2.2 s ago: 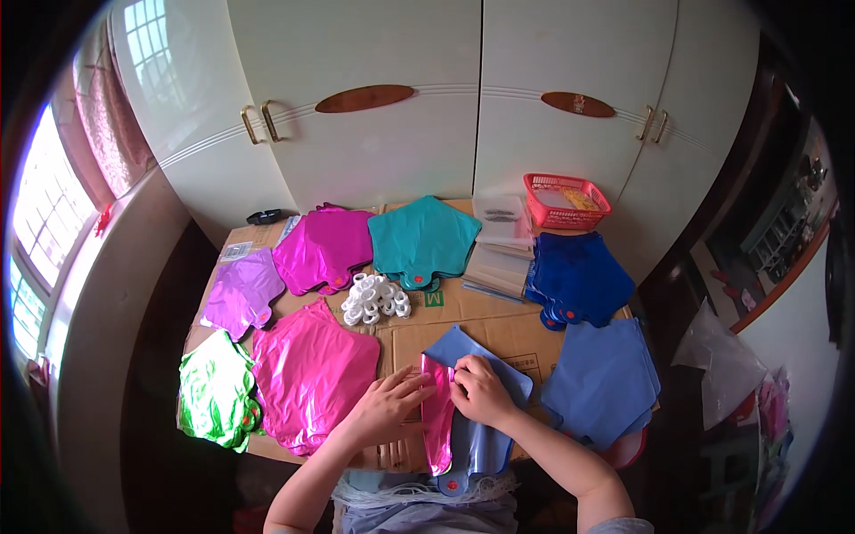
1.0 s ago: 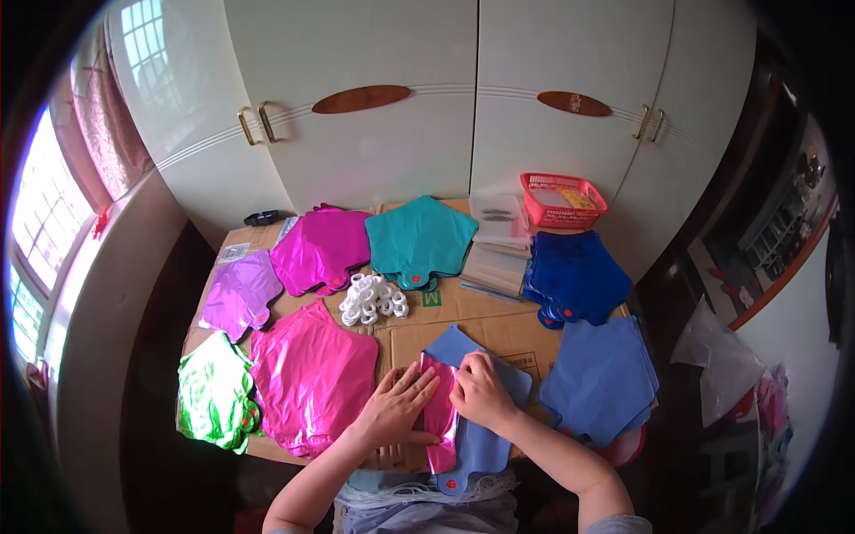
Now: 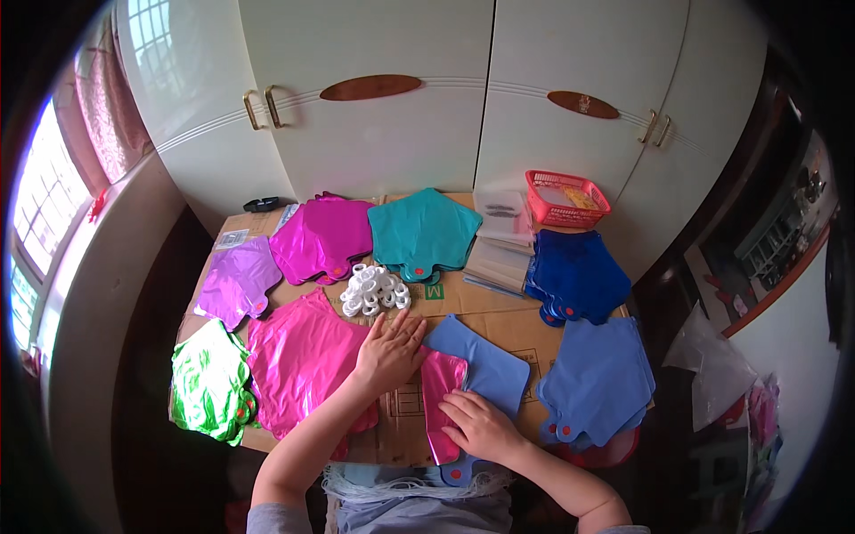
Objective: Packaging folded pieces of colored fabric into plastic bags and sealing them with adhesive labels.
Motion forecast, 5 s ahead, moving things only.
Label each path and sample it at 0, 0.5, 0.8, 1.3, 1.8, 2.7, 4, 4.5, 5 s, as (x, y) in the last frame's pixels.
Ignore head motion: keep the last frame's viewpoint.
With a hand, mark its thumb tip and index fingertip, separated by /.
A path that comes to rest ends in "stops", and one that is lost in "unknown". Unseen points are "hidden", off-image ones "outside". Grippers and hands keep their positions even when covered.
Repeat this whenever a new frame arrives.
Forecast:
pink and blue foil balloon sheets: (464, 395) (460, 381) (459, 381) (458, 383) (457, 383) (463, 382) (453, 377) stops
left hand: (424, 353)/(422, 321) (423, 370)/(429, 343) (433, 422)/(436, 356) (434, 442)/(443, 365) (437, 427)/(448, 356) unknown
right hand: (443, 429)/(443, 405) (442, 414)/(440, 391) (444, 414)/(441, 390) (440, 446)/(444, 392) (451, 414)/(459, 371) (495, 341)/(502, 345) (448, 411)/(456, 382) (440, 415)/(451, 385) (443, 416)/(450, 387)

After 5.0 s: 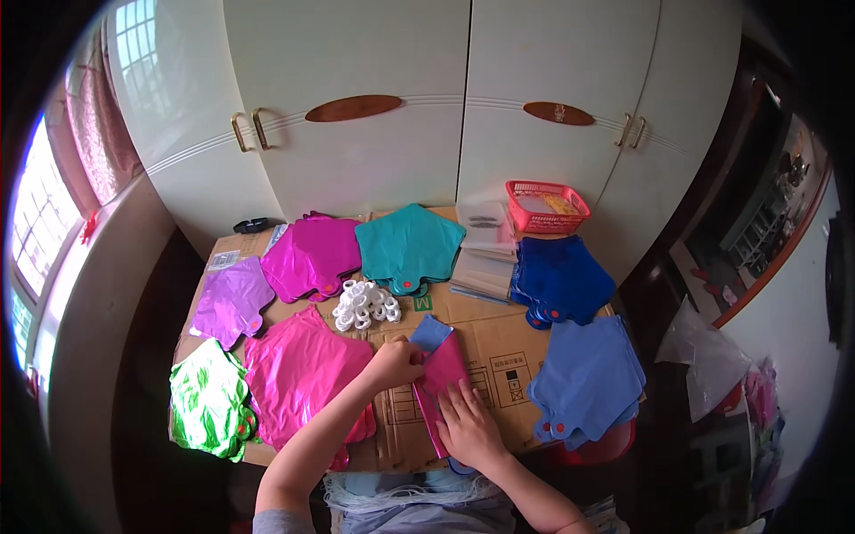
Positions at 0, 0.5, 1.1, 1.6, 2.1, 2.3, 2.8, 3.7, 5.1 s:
left hand: (420, 370)/(414, 363) (419, 373)/(413, 366) (430, 373)/(433, 361) (455, 396)/(461, 375) (447, 372)/(449, 357) (445, 362)/(450, 338) (458, 367)/(455, 331) (450, 362)/(456, 336) (430, 406)/(448, 388)
right hand: (438, 423)/(443, 394) (440, 424)/(441, 394) (439, 424)/(441, 395) (439, 425)/(444, 403) (441, 425)/(441, 395) (439, 430)/(441, 398) (475, 388)/(473, 380) (459, 436)/(457, 417) (478, 447)/(480, 447)

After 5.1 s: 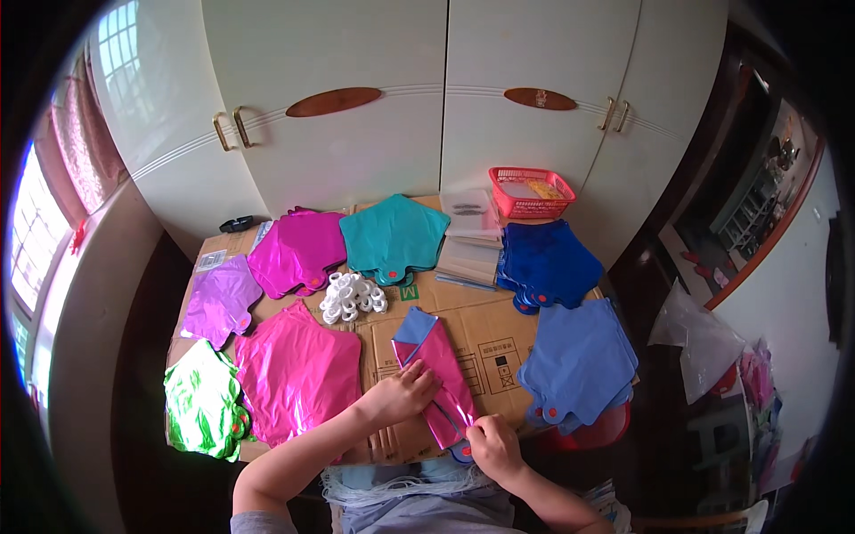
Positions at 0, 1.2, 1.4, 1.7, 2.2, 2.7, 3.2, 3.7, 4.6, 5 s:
left hand: (421, 395)/(438, 377) (429, 403)/(433, 390) (430, 405)/(434, 389) (431, 405)/(434, 389) (433, 403)/(434, 388) (410, 400)/(411, 382) (435, 352)/(434, 327) (402, 377)/(410, 356) (447, 319)/(432, 313) (444, 321)/(436, 312)
right hand: (471, 435)/(473, 435) (478, 423)/(479, 423) (481, 425)/(482, 422) (489, 436)/(483, 416) (451, 401)/(445, 371) (447, 401)/(445, 372) (443, 404)/(442, 379) (441, 405)/(441, 375) (442, 396)/(441, 365) (441, 397)/(439, 366)

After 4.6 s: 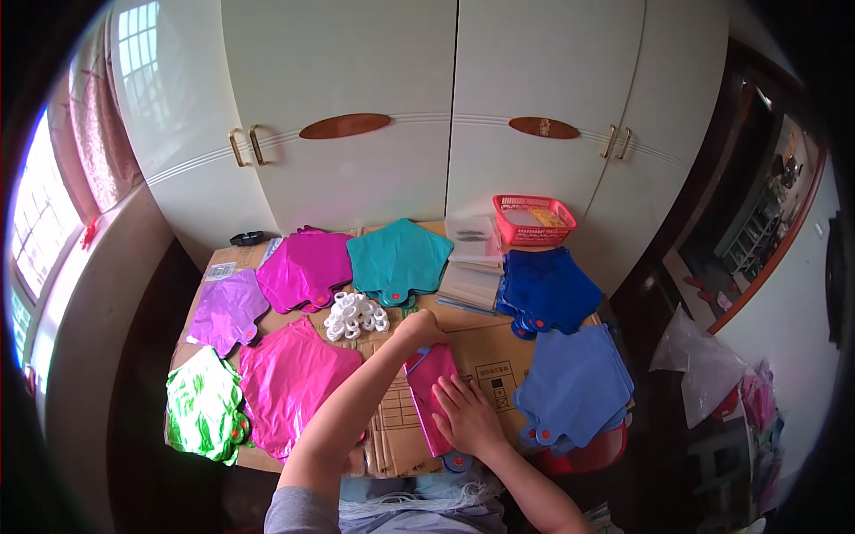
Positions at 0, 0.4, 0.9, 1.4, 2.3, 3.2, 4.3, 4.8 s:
left hand: (446, 341)/(433, 335) (444, 343)/(436, 334) (446, 338)/(437, 327) (448, 375)/(453, 365) (421, 356)/(390, 323) (420, 399)/(405, 382) (417, 391)/(399, 382) (411, 392)/(401, 385)
right hand: (438, 415)/(439, 385) (437, 415)/(437, 386) (437, 414)/(436, 389) (436, 414)/(436, 391) (437, 414)/(435, 390) (436, 419)/(438, 404) (442, 411)/(433, 397) (451, 404)/(449, 388)

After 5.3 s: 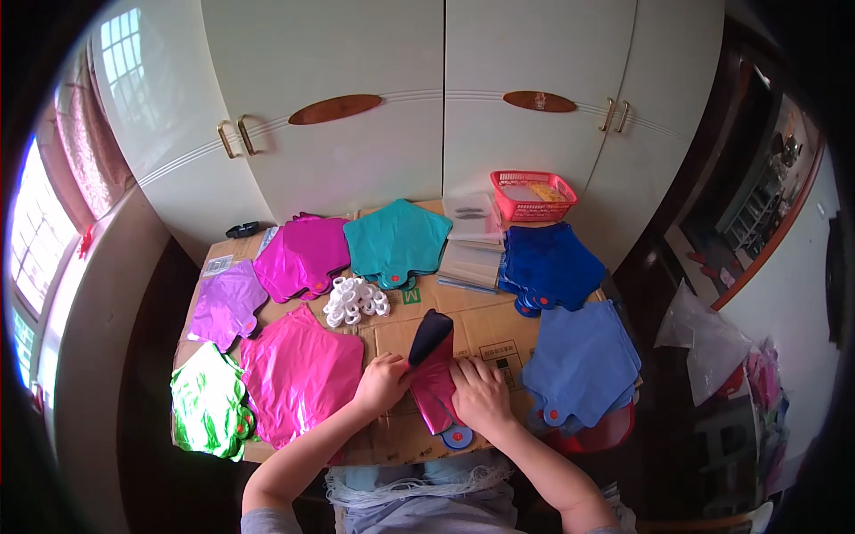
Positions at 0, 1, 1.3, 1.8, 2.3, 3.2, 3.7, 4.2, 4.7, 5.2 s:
pink and blue foil balloon sheets: (434, 376) (429, 368) (441, 389) (446, 397) (436, 390) (433, 384) (439, 395) (452, 402) (453, 406) (453, 411)
left hand: (415, 377)/(405, 372) (412, 375)/(401, 364) (411, 386)/(421, 374) (408, 391)/(422, 377) (410, 383)/(415, 368) (415, 382)/(419, 369) (410, 388)/(419, 378) (410, 401)/(421, 382) (412, 405)/(423, 383) (416, 417)/(423, 387)
right hand: (458, 388)/(456, 364) (456, 387)/(456, 362) (452, 390)/(455, 365) (453, 394)/(456, 366) (453, 400)/(438, 385) (451, 396)/(442, 376) (453, 395)/(450, 373) (453, 405)/(455, 371) (459, 371)/(446, 366) (458, 381)/(442, 376)

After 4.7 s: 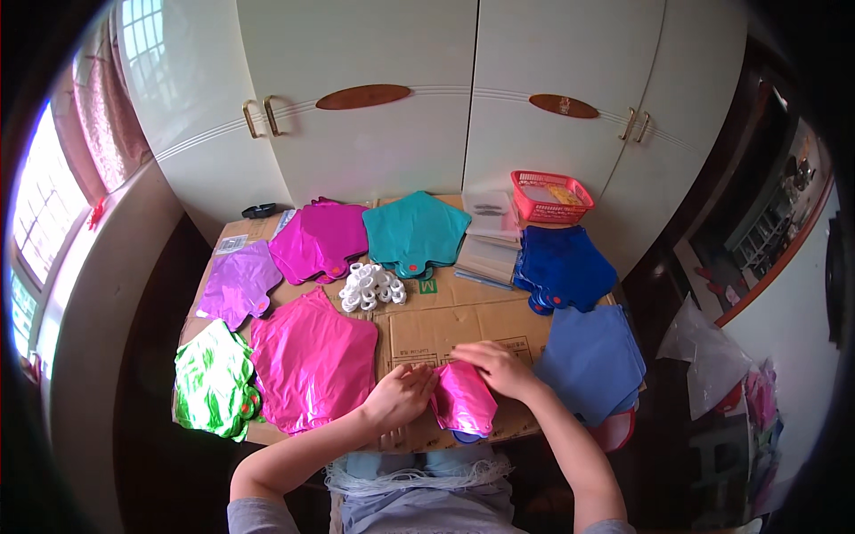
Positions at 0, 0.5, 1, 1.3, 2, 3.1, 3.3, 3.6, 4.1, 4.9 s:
pink and blue foil balloon sheets: (462, 398) (462, 403) (462, 401) (463, 402) (460, 435) (431, 408) (433, 407) (431, 408) (434, 410) (445, 391)
left hand: (421, 395)/(434, 373) (425, 407)/(434, 377) (431, 411)/(433, 379) (429, 414)/(431, 381) (426, 453)/(445, 436) (403, 413)/(408, 409) (405, 413)/(410, 411) (404, 412)/(408, 410) (408, 412)/(411, 412) (417, 382)/(417, 380)
right hand: (471, 363)/(459, 357) (469, 374)/(454, 368) (476, 399)/(454, 391) (478, 400)/(453, 393) (480, 439)/(453, 428) (474, 437)/(463, 422) (462, 425)/(455, 406) (456, 420)/(450, 408) (461, 394)/(455, 384) (460, 369)/(457, 366)

